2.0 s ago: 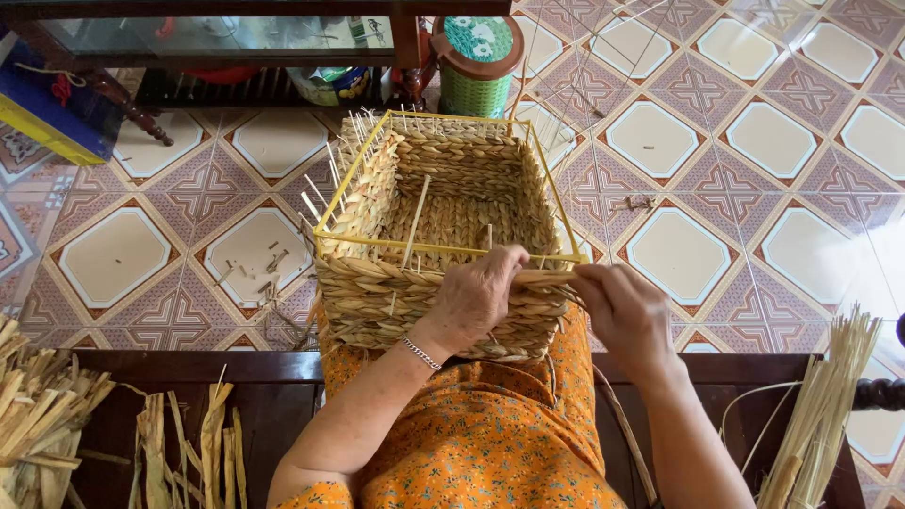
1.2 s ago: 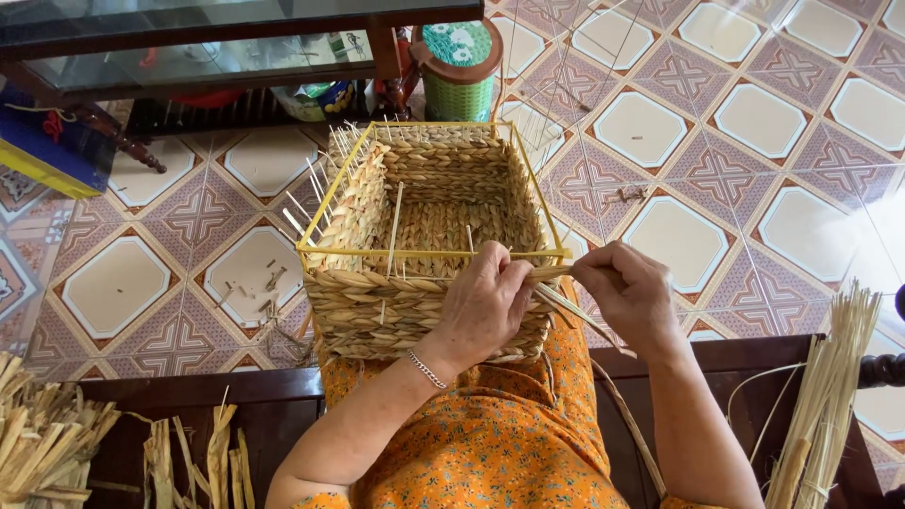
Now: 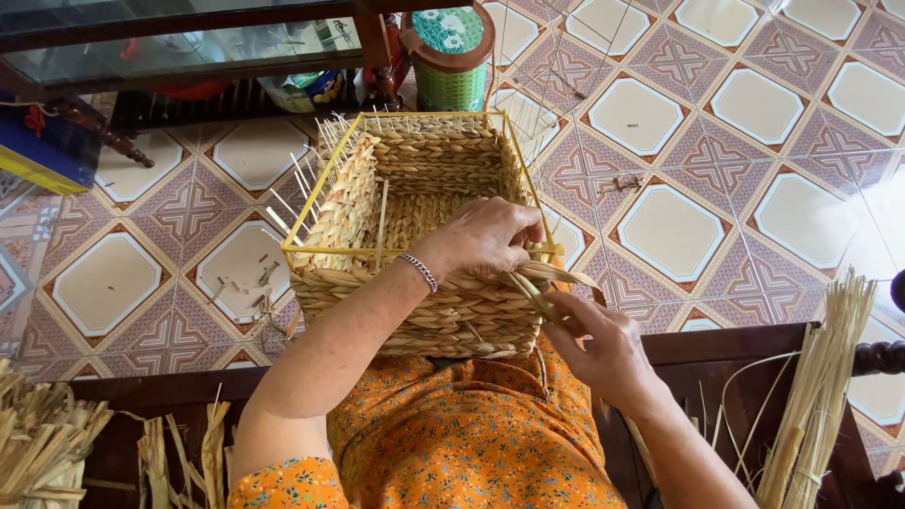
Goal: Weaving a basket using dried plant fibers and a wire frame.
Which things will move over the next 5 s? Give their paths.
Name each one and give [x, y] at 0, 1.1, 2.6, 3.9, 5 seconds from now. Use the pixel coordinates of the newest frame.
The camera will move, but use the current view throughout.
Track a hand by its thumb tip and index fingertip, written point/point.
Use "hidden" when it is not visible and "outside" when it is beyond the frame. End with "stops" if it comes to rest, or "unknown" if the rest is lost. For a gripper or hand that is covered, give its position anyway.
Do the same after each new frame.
woven basket with yellow wire frame: [417, 238] [424, 244] [414, 238] [410, 236] [459, 221]
left hand: [523, 257]/[532, 240] [539, 274]/[533, 265] [424, 329]/[429, 317] [268, 477]/[254, 469] unknown
right hand: [548, 327]/[549, 295] [545, 308]/[545, 297] [552, 256]/[551, 235] [599, 232]/[603, 221] [686, 422]/[684, 416]

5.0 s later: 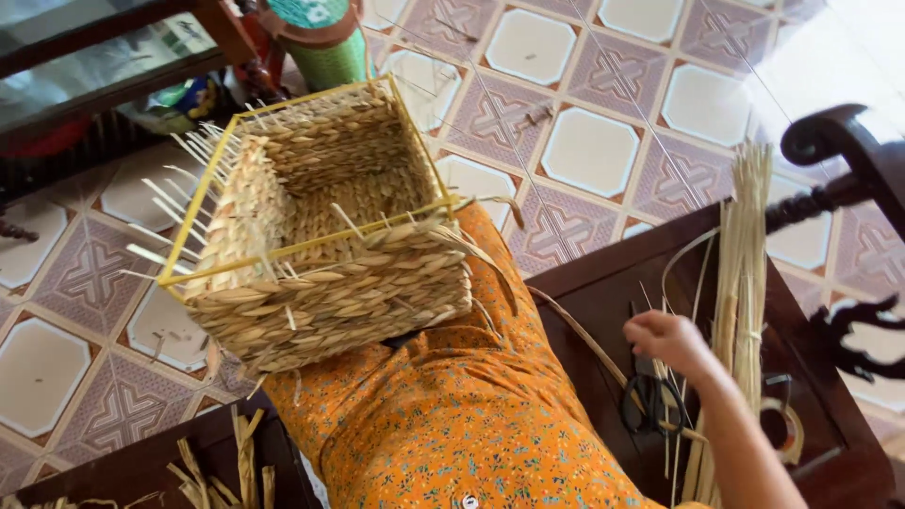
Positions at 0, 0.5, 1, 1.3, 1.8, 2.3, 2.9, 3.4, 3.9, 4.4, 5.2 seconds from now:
woven basket with yellow wire frame: [325, 226] [325, 226] [325, 226] [325, 226] [289, 245] [293, 244] [231, 278] [231, 278] [231, 278] [272, 259] [272, 253]
black-handled scissors: [646, 382] [638, 354] [688, 378] [653, 278] [403, 264] [404, 251] [411, 260] [355, 292] [334, 297] [349, 279] [359, 276]
right hand: [631, 330]/[630, 324] [633, 362]/[652, 349] [671, 379]/[706, 354] [637, 300]/[657, 265] [467, 288]/[439, 225] [461, 264]/[436, 211] [464, 284]/[455, 222] [429, 301]/[406, 243] [418, 295]/[383, 249] [429, 284]/[395, 230] [433, 280]/[405, 228]

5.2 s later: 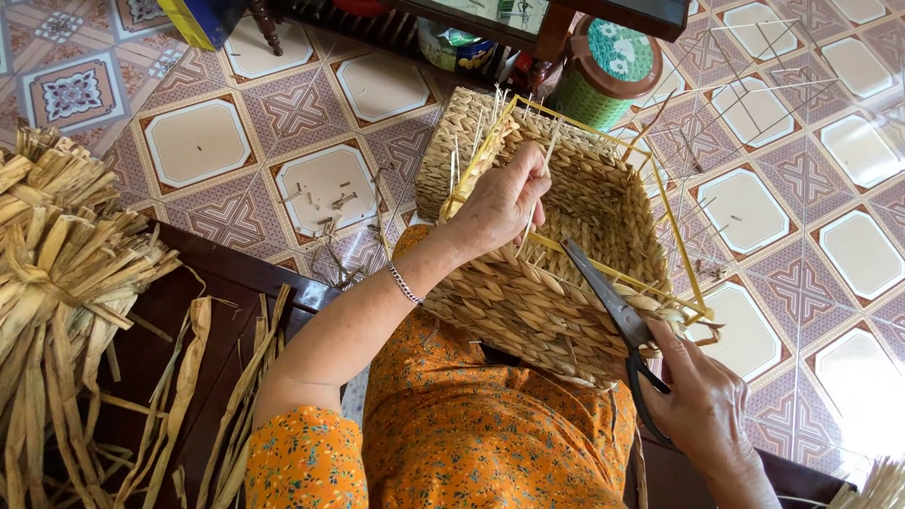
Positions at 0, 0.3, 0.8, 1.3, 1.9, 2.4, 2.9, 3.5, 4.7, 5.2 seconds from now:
woven basket with yellow wire frame: [552, 247] [553, 247] [575, 250] [575, 250] [575, 250] [566, 260] [533, 246] [554, 250] [598, 259] [606, 259]
black-handled scissors: [631, 328] [697, 374] outside outside outside outside outside hidden hidden hidden
left hand: [548, 180]/[539, 182] [549, 183]/[543, 185] [543, 243]/[542, 223] [609, 308]/[612, 280] [694, 385]/[698, 340] [686, 347]/[667, 331] [547, 280]/[533, 287] [458, 255]/[445, 247] [470, 214]/[465, 195] [337, 333]/[322, 329]
right hand: [630, 367]/[654, 317] [676, 406]/[704, 377] outside outside [707, 336]/[708, 320] [687, 347]/[693, 347] [660, 301]/[651, 300] [695, 249]/[690, 241] [702, 335]/[729, 327] [719, 338]/[746, 328]

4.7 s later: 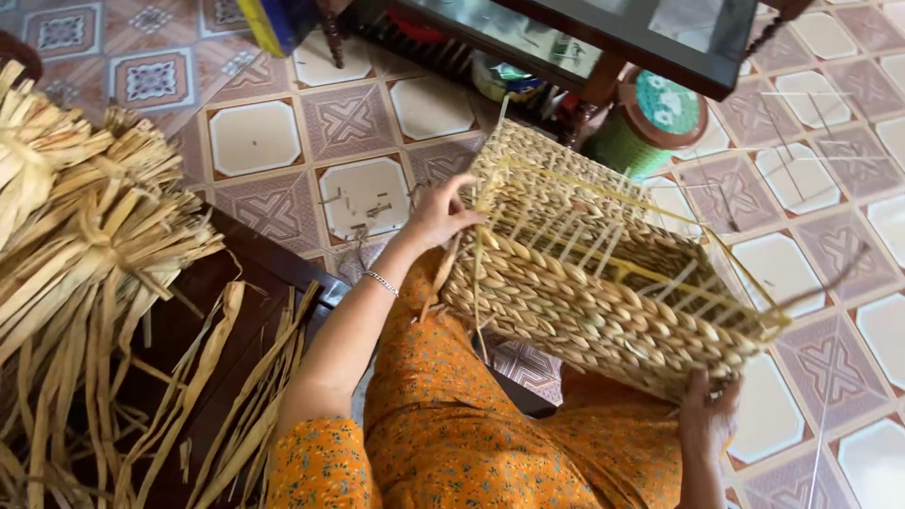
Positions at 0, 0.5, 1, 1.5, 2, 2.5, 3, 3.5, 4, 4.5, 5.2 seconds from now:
woven basket with yellow wire frame: [601, 276] [609, 278] [584, 269] [584, 269] [584, 269] [594, 246] [594, 240] [592, 240] [602, 237] stops
narrow dried fiber strand: hidden [310, 336] [299, 326] [377, 357] [580, 296] [534, 257] [556, 269] [531, 239] [526, 222] [518, 241] [525, 244]
left hand: [481, 213]/[479, 193] [331, 311]/[317, 305] [322, 300]/[320, 307] [396, 358]/[401, 357] [372, 282]/[373, 263] [476, 238]/[484, 228] [481, 241]/[485, 229] [495, 223]/[498, 223] [499, 230]/[497, 220] [492, 213]/[490, 223] [496, 230]/[519, 229]
right hand: [695, 374]/[724, 370] [712, 380]/[741, 374] [722, 383]/[762, 378] [445, 339]/[432, 321] [661, 254]/[660, 247] [504, 227]/[505, 226] [496, 228]/[505, 233] [531, 243]/[532, 240] [543, 223]/[550, 236] [532, 253]/[545, 273] [534, 259]/[537, 258]

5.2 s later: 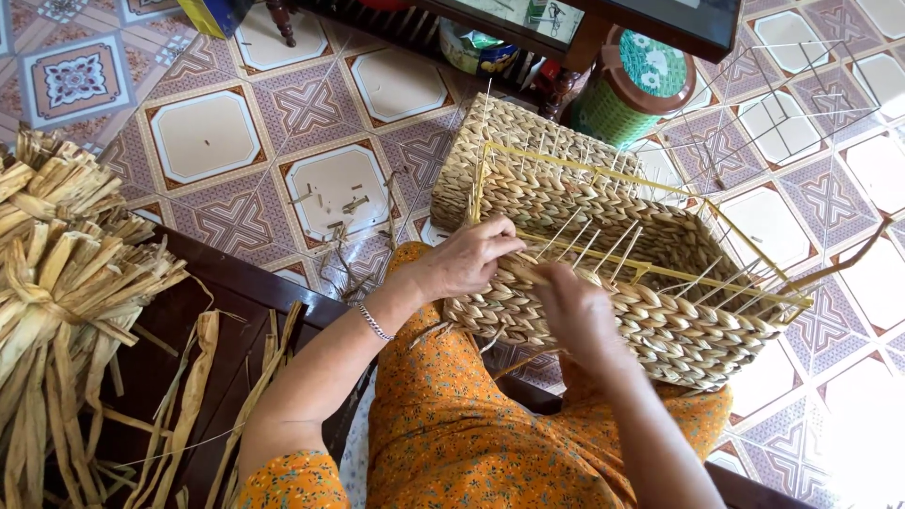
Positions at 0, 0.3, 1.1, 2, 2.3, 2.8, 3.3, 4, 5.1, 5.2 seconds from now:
woven basket with yellow wire frame: [622, 269] [626, 269] [620, 266] [616, 265] [615, 266] [614, 267] [603, 267] [602, 272] [613, 275] [613, 275]
narrow dried fiber strand: [529, 269] [526, 267] [530, 267] [544, 269] [565, 293] [537, 285] [531, 297] [580, 302] [623, 332] [623, 332]
wide dried fiber strand: [188, 403] [188, 403] [188, 403] [188, 403] [188, 403] [188, 403] [188, 403] [188, 403] [290, 363] [302, 392]
thin pale stick: [191, 447] [191, 447] [191, 447] [191, 447] [191, 447] [191, 447] [191, 447] [191, 447] [196, 414] [230, 408]
left hand: [496, 254]/[520, 251] [502, 285]/[533, 255] [504, 245]/[497, 257] [507, 272]/[530, 268] [527, 266]/[534, 252] [513, 249]/[510, 263] [524, 240]/[515, 241] [284, 330]/[266, 303] [282, 372]/[281, 363] [298, 372]/[299, 364]
right hand: [540, 282]/[542, 279] [542, 265]/[543, 256] [538, 270]/[561, 278] [545, 269]/[552, 267] [565, 263]/[565, 267] [542, 266]/[561, 274] [554, 325]/[564, 294] [646, 326]/[649, 315] [634, 329]/[644, 320] [547, 350]/[542, 333]

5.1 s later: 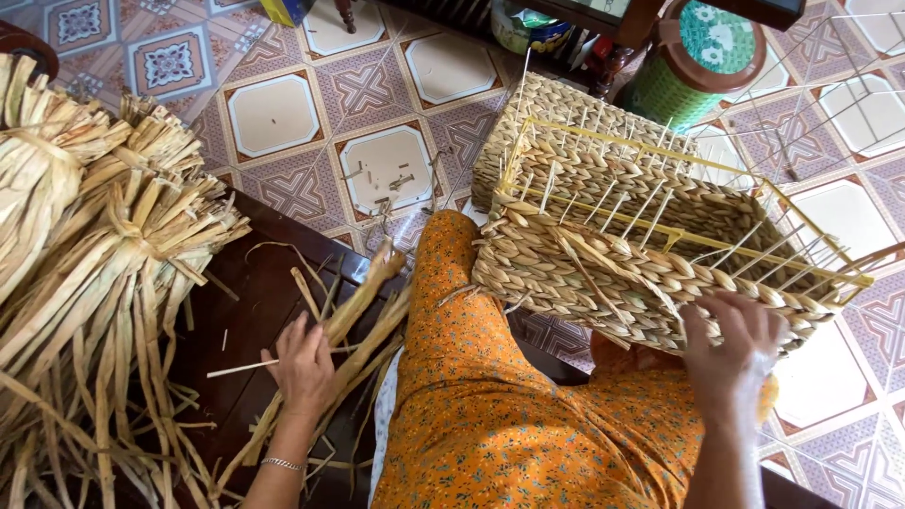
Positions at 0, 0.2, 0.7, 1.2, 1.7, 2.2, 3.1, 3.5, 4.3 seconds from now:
wide dried fiber strand: [337, 328] [346, 355] [459, 340] [591, 326] [747, 310] [704, 324] [900, 440] outside [882, 385]
thin pale stick: [254, 366] [283, 364] [270, 411] [265, 393] [265, 393] hidden hidden hidden hidden
left hand: [328, 341]/[327, 333] [343, 341]/[344, 334] [355, 371]/[343, 340] [466, 274]/[471, 254] [562, 241]/[562, 220] [590, 278]/[596, 274] [609, 330]/[615, 327] [645, 296]/[645, 310] [641, 289]/[645, 287]
right hand: [679, 313]/[690, 303] [585, 330]/[580, 313] [568, 285]/[547, 299] outside [610, 259]/[618, 252] [612, 285]/[614, 272] [716, 321]/[720, 306] [636, 390]/[655, 373] outside

